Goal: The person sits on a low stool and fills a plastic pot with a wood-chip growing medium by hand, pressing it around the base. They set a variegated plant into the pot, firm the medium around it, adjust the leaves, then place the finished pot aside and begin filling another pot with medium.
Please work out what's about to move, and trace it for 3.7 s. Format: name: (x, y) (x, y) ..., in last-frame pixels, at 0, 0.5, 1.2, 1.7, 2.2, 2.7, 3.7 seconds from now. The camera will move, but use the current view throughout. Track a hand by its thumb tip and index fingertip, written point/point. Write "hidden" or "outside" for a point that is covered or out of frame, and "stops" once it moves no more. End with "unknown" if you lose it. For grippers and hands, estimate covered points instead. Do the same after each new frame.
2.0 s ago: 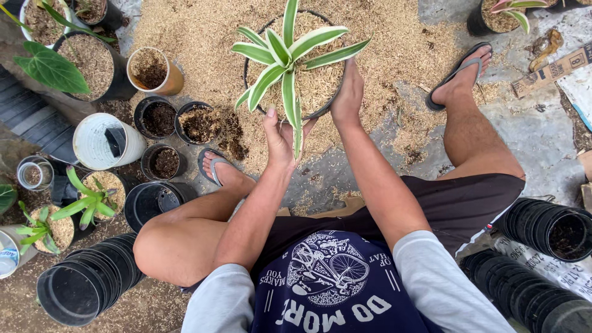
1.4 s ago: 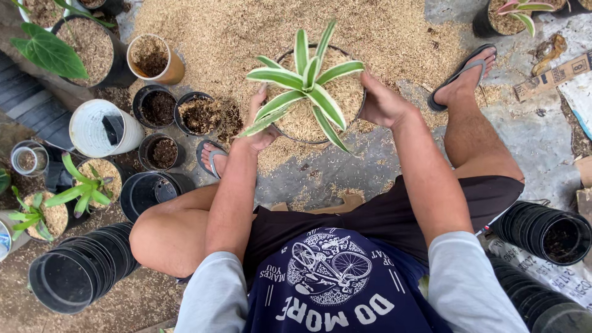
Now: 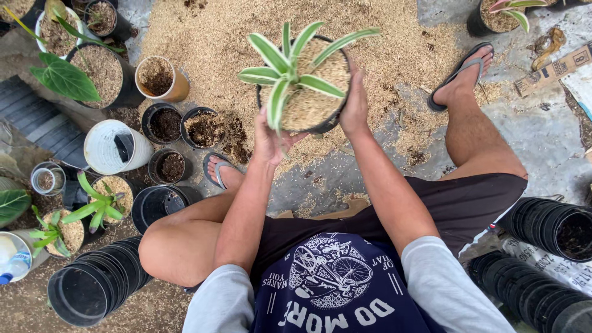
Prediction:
black pot with variegated plant: (303, 83) (300, 123) (312, 103) (310, 89) stops
left hand: (267, 110)/(284, 98) (260, 116)/(271, 119) (271, 111)/(294, 110) (278, 115)/(269, 109) (282, 113)/(275, 107) (283, 116)/(269, 110) (261, 103)/(266, 100)
right hand: (359, 74)/(338, 62) (330, 84)/(319, 100) (402, 65)/(384, 59) (349, 96)/(355, 77) (354, 85)/(357, 57) (353, 85)/(344, 90) (355, 85)/(347, 95)

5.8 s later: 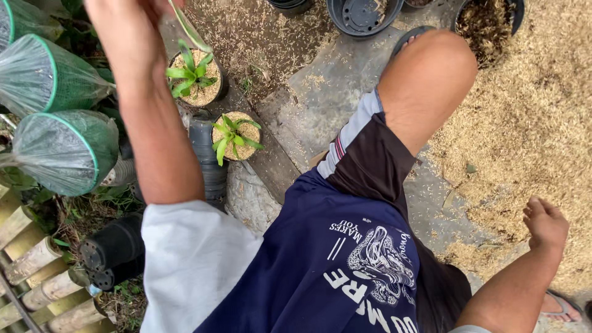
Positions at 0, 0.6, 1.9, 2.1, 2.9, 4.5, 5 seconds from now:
black pot with variegated plant: (190, 23) (236, 41) (249, 56) stops
empty black plastic pot: hidden hidden outside outside outside (532, 79) outside
left hand: outside (235, 66)/(233, 66) outside outside outside (502, 46)/(530, 31) outside
right hand: (531, 195)/(537, 198) (518, 209)/(520, 214) (477, 214)/(486, 217) (477, 216)/(485, 218) outside (500, 326)/(500, 329) (539, 221)/(540, 221)

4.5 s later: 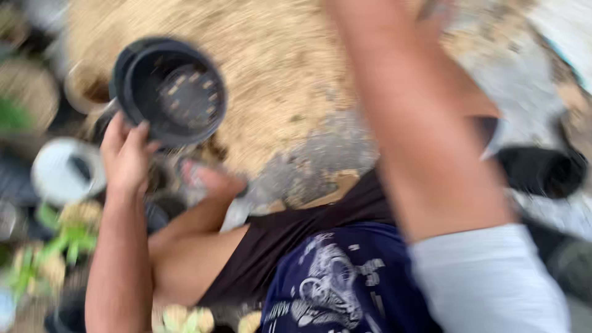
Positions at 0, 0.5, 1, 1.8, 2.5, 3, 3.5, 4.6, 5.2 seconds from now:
empty black plastic pot: (171, 93) (22, 236) (110, 225) (118, 224) stops
black plastic pot: (58, 313) (58, 313) (58, 313) (62, 300) (66, 301) (57, 300) (62, 295) (79, 165) (249, 110)
left hand: (141, 125)/(132, 105) (48, 244)/(43, 240) (148, 228)/(142, 229) (75, 312)/(68, 320) (67, 326)/(60, 326) (55, 298)/(37, 305) (57, 290)/(44, 300) (43, 186)/(42, 184) (239, 131)/(231, 118)
right hand: (445, 61)/(452, 58) (329, 33)/(332, 28) (315, 31)/(320, 24) (306, 40)/(314, 32) (307, 45)/(313, 37) (305, 54)/(314, 47) (288, 57)/(295, 47) (318, 102)/(318, 83) (265, 53)/(270, 18)

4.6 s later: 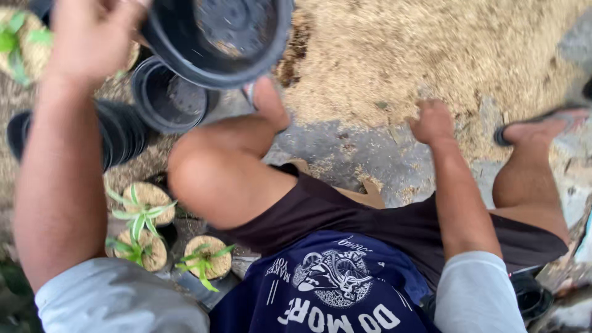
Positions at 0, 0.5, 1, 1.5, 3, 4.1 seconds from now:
black plastic pot: (220, 32) (351, 91) (357, 87) (357, 88) (361, 79) (361, 79)
left hand: (139, 7)/(135, 1) (321, 86)/(324, 68) (329, 78)/(332, 63) (335, 71)/(326, 66) (341, 48)/(331, 50) (404, 38)/(398, 24)
right hand: (403, 117)/(416, 100) (404, 37)/(438, 8) unknown

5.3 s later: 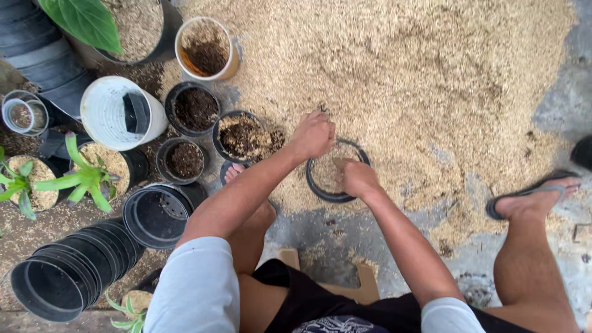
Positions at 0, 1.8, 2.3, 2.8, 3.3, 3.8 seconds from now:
variegated plant cutting: hidden hidden hidden hidden (380, 144) (412, 228)
right hand: (338, 172)/(337, 158) (377, 157)/(383, 161) (383, 154)/(384, 160) (374, 135)/(385, 131) (368, 175)/(391, 135) (394, 218)/(414, 211)

